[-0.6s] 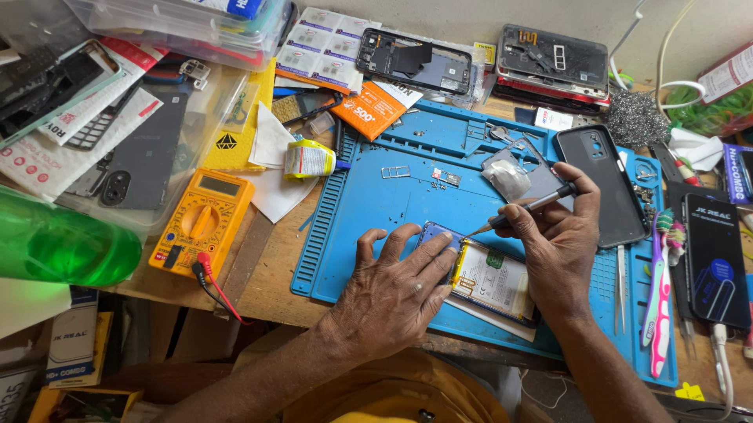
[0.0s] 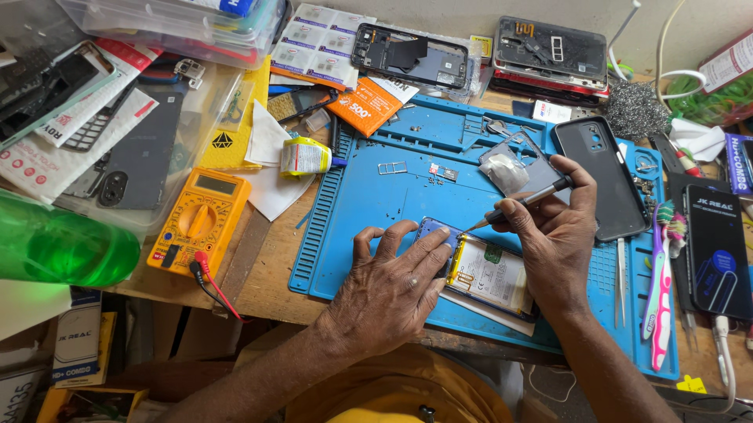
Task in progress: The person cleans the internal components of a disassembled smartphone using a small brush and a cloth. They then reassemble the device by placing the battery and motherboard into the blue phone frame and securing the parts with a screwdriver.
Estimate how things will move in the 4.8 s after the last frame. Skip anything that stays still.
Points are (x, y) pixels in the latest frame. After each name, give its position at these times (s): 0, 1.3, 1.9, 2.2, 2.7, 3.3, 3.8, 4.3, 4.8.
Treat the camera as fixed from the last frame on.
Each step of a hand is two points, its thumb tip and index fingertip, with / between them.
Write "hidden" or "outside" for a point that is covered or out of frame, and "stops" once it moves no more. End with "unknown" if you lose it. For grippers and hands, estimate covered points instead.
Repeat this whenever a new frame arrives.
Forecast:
black and silver precision screwdriver: (521, 203) (492, 213) (484, 212) (487, 212) (497, 211) (488, 218) (613, 216) (584, 233) (657, 268)
left hand: (436, 288)/(445, 245) (434, 280)/(449, 252) (443, 279)/(452, 250) (443, 280)/(451, 251) (443, 280)/(454, 250) (440, 279)/(455, 251) (433, 275)/(455, 246) (430, 280)/(451, 246) (494, 271)/(523, 234)
right hand: (508, 205)/(551, 164) (474, 229)/(488, 181) (469, 228)/(482, 174) (469, 235)/(476, 191) (465, 224)/(490, 173) (478, 232)/(488, 183) (568, 217)/(665, 188) (560, 238)/(648, 199) (660, 270)/(727, 237)

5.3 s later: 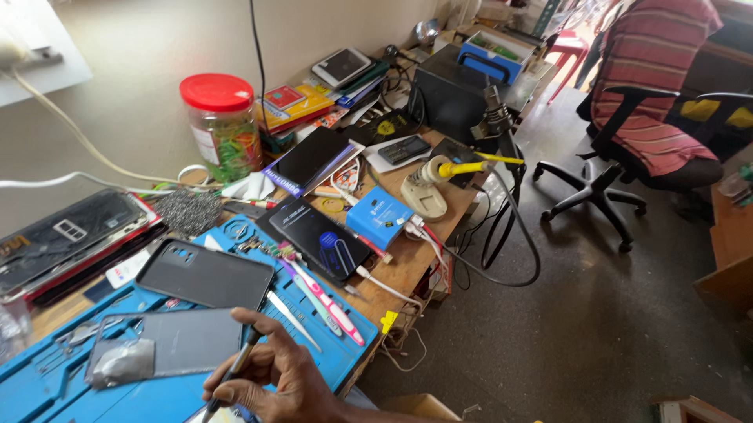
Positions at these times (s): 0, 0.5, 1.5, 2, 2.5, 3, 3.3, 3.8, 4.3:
black and silver precision screwdriver: (232, 371) (184, 387) outside outside outside (129, 422) (133, 419) (132, 422) outside
right hand: (223, 392)/(235, 312) (184, 392)/(173, 391) outside outside/(103, 367) outside/(109, 374) outside/(111, 372) outside/(113, 366) outside/(111, 368) outside

